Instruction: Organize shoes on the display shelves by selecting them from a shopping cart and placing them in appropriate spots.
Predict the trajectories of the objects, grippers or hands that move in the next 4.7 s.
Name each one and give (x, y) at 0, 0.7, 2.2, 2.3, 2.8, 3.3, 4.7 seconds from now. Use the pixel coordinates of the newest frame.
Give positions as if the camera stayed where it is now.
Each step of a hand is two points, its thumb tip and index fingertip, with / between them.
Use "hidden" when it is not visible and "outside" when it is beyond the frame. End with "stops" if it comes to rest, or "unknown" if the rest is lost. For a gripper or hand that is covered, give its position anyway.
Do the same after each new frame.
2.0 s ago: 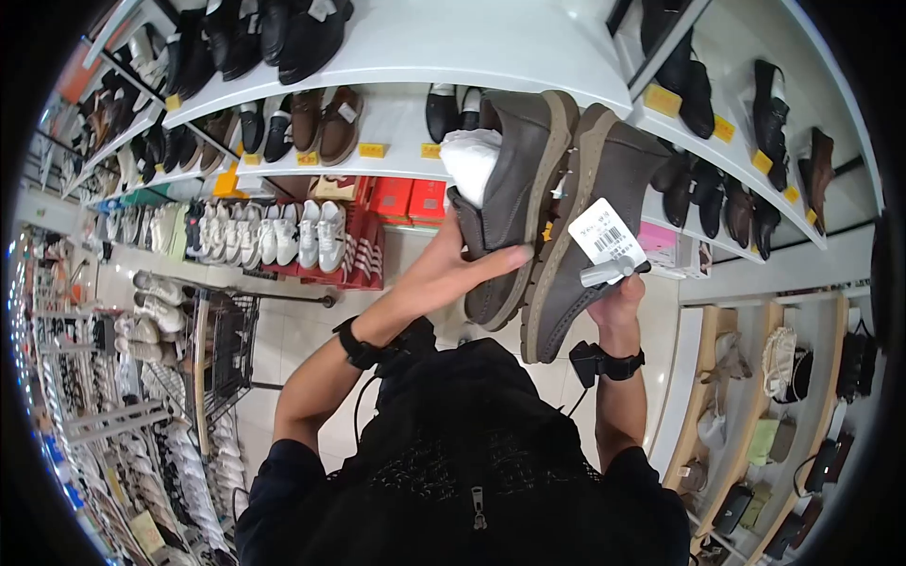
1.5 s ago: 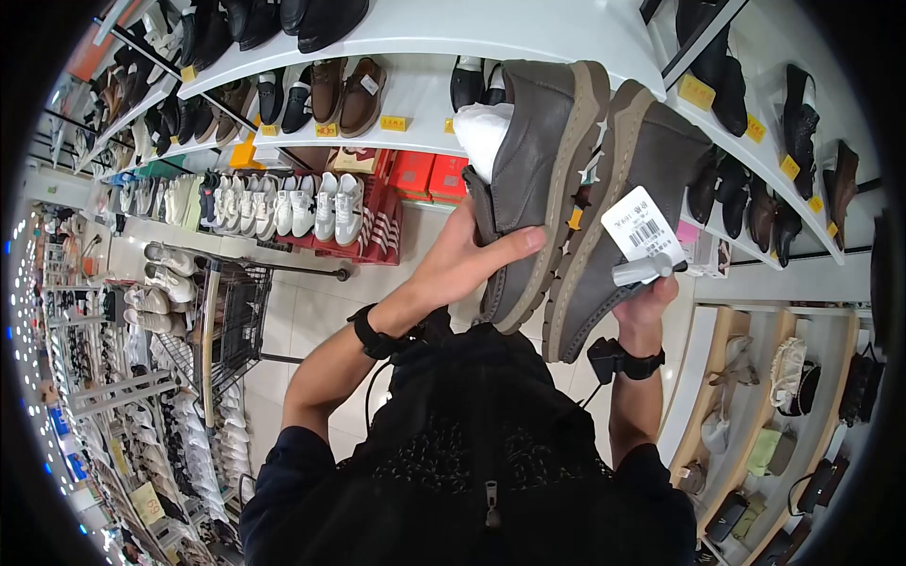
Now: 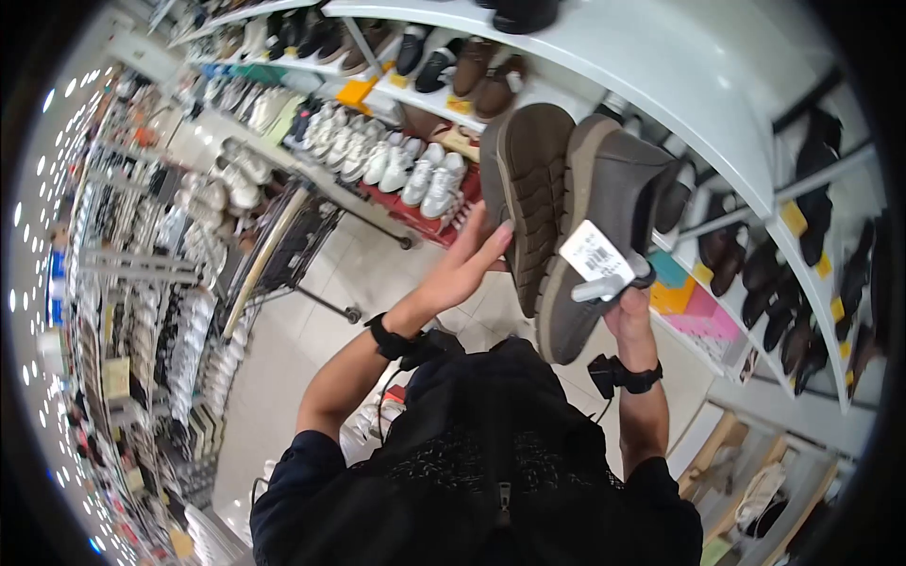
gray-brown loafer with paper stuffing: (528, 205) (203, 244) (241, 227) (233, 225) (484, 422) stops
gray-brown loafer with barcode tag: (597, 233) (233, 224) (262, 213) (253, 210) (512, 399) stops
wire shopping cart: (276, 241) (276, 241) (276, 241) (276, 241) (276, 241) (291, 224) (391, 332)
left hand: (518, 233)/(506, 196) (197, 278)/(189, 259) (240, 223)/(231, 238) (231, 220)/(227, 231) (214, 268)/(225, 269) (251, 294)/(260, 306) (423, 456)/(426, 461)
right hand: (630, 297)/(604, 237) (232, 213)/(237, 209) (254, 218)/(270, 203) (246, 211)/(259, 199) (258, 218)/(270, 221) (283, 239)/(297, 234) (479, 396)/(488, 386)

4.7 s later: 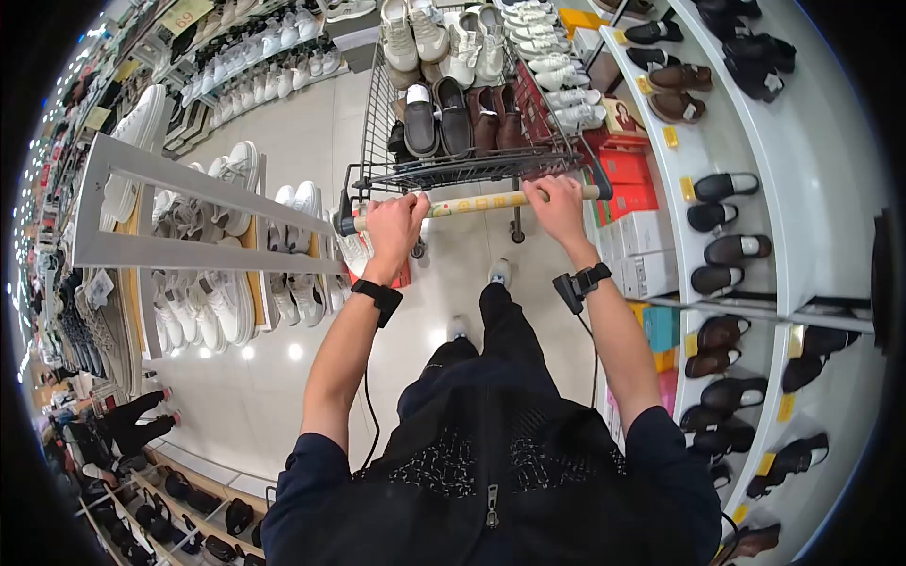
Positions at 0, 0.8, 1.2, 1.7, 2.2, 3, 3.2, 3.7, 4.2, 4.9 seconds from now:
wire shopping cart: (460, 130) (491, 215) (508, 250) (504, 239) stops
left hand: (425, 197)/(415, 212) (461, 337)/(450, 345) (481, 378)/(467, 382) (574, 425)/(575, 422) (654, 502)/(654, 497) (687, 514)/(682, 516) (687, 514)/(678, 517) (697, 477)/(691, 482) (714, 421)/(715, 415) (707, 351)/(720, 323)
right hand: (526, 186)/(534, 191) (568, 333)/(570, 328) (583, 379)/(584, 372) (647, 440)/(647, 429) (650, 534)/(650, 528) (680, 539)/(680, 533) (681, 536)/(681, 530) (678, 507)/(677, 499) (688, 470)/(687, 462) (692, 367)/(705, 378)

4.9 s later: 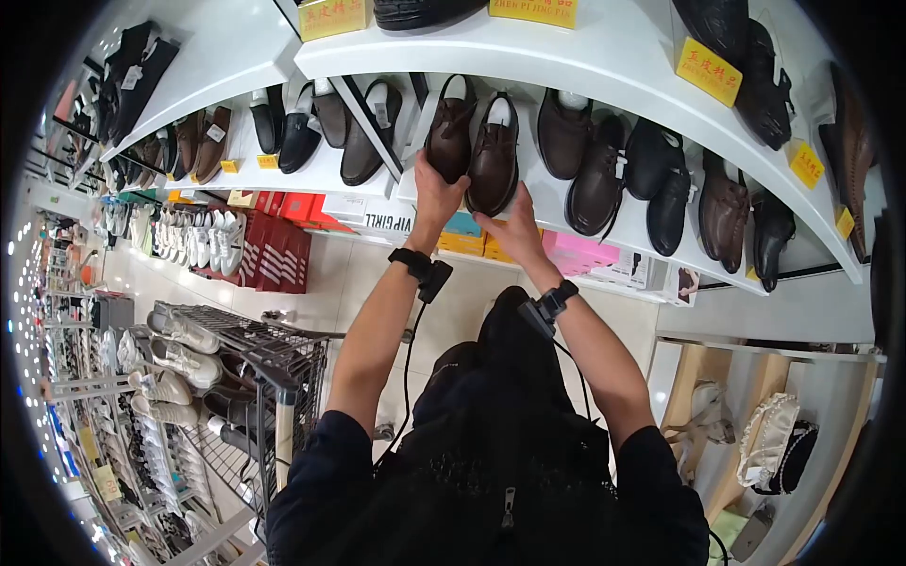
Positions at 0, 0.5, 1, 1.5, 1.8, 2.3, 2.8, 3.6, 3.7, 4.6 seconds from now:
dark brown lace-up shoe: (449, 130) (451, 128) (442, 135) (444, 234) (491, 296) (548, 438) (535, 459) (657, 502) (668, 511) outside
dark brown lace-up shoe with tag: (493, 156) (493, 154) (522, 150) (564, 258) (654, 349) (674, 427) (734, 399) (756, 393) (750, 384) (786, 344)
left hand: (465, 177)/(424, 146) (464, 165)/(424, 137) (457, 166)/(415, 139) (447, 304)/(421, 266) (505, 431)/(457, 325) (548, 559)/(535, 472) (562, 562)/(541, 504) outside/(624, 535) outside/(614, 548) outside
right hand: (475, 215)/(520, 182) (469, 207)/(517, 163) (507, 184)/(547, 155) (570, 347)/(606, 290) (604, 498)/(693, 405) (624, 540)/(650, 458) (670, 491)/(745, 415) (682, 508)/(710, 468) (691, 486)/(709, 451) (687, 474)/(719, 425)

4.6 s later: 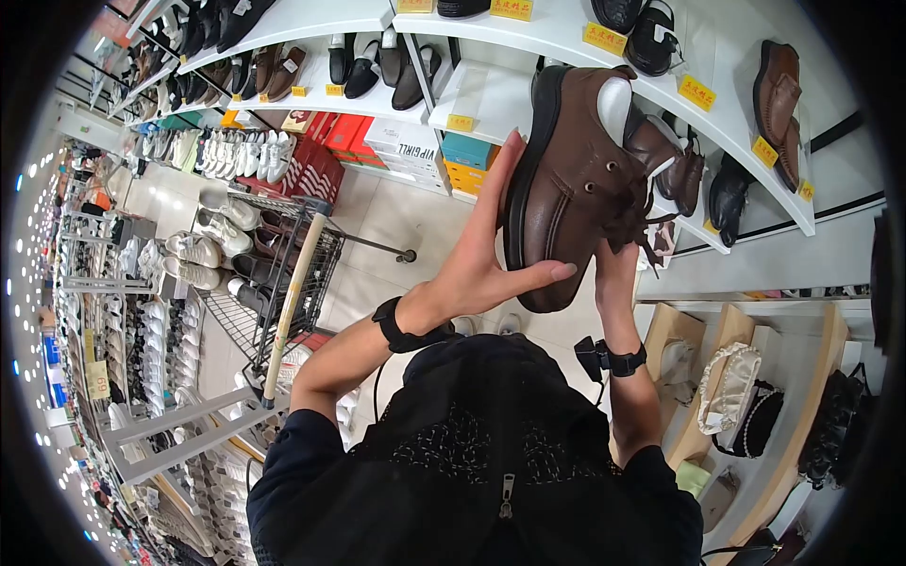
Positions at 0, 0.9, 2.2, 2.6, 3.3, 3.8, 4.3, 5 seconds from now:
dark brown lace-up shoe: (573, 187) (570, 200) (496, 255) (482, 286) (483, 272) (428, 271) (234, 274) (238, 253)
dark brown lace-up shoe with tag: (650, 158) (652, 163) (587, 224) (591, 258) (610, 248) (500, 249) (323, 218) (233, 227)
left hand: (563, 272)/(511, 140) (546, 255)/(533, 184) (472, 242)/(467, 198) (480, 252)/(489, 220) (470, 232)/(477, 214) (413, 243)/(390, 229) (233, 275)/(218, 251) (223, 239)/(226, 253)
right hand: (589, 229)/(605, 196) (592, 240)/(606, 207) (574, 309)/(614, 214) (580, 345)/(605, 253) (607, 294)/(608, 250) (494, 302)/(512, 242) (347, 282)/(340, 238) (225, 238)/(234, 227)

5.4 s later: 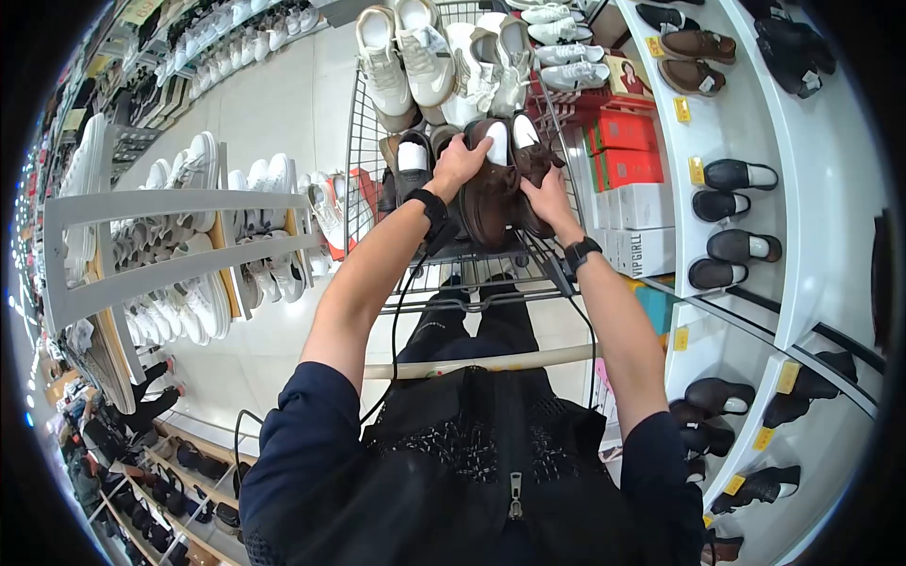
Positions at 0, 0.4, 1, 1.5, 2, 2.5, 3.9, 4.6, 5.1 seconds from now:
gray-brown loafer with paper stuffing: (412, 167) (412, 167) (413, 183) (413, 177) (410, 183) (415, 182) (559, 379) stops
left hand: (493, 140)/(454, 134) (477, 164)/(459, 144) (433, 193)/(437, 165) (451, 195)/(448, 176) (431, 196)/(433, 178) (474, 174)/(474, 168) outside outside outside/(666, 565)
right hand: (517, 179)/(544, 159) (516, 180)/(540, 161) (490, 195)/(509, 172) (495, 199)/(505, 190) (496, 188)/(501, 178) (495, 215)/(505, 184) outside outside outside

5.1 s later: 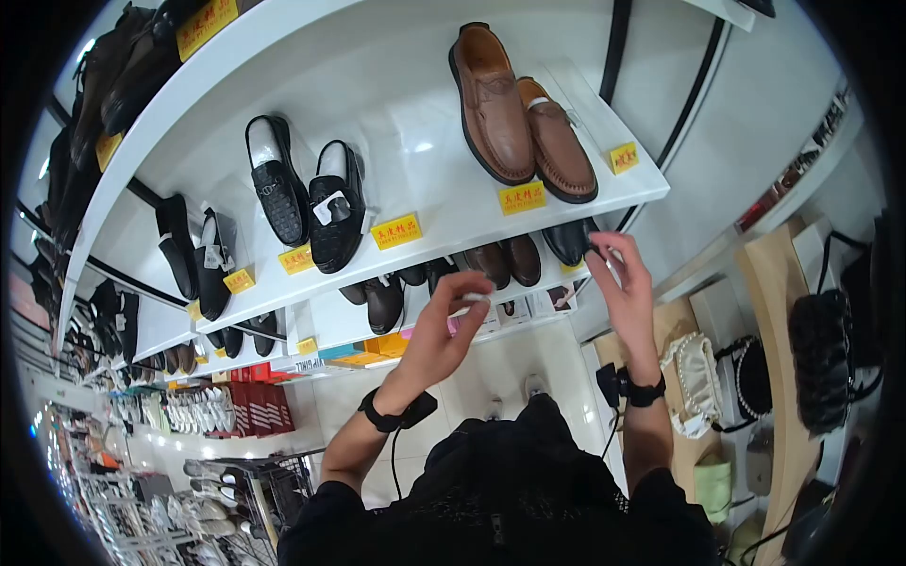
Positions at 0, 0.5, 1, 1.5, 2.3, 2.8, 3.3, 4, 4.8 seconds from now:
tan leather loafer: (491, 105) (497, 102) (493, 104) (478, 92) (483, 167) (451, 230) (417, 287) (386, 307) (310, 351)
tan leather loafer with tag: (558, 141) (552, 139) (549, 144) (549, 144) (556, 149) (573, 154) (585, 170) (608, 226) (374, 321)
left hand: (482, 305)/(479, 271) (544, 150)/(474, 121) (524, 134)/(462, 115) (513, 123)/(459, 102) (515, 220)/(469, 184) (487, 282)/(443, 248) (444, 354)/(407, 301) (409, 366)/(379, 314) (348, 388)/(315, 346)
right hand: (589, 255)/(594, 235) (558, 196)/(589, 148) (555, 205)/(593, 152) (567, 195)/(598, 153) (569, 201)/(599, 156) (594, 206)/(618, 173) (571, 233)/(620, 209) (581, 304)/(598, 282) (387, 440)/(412, 366)

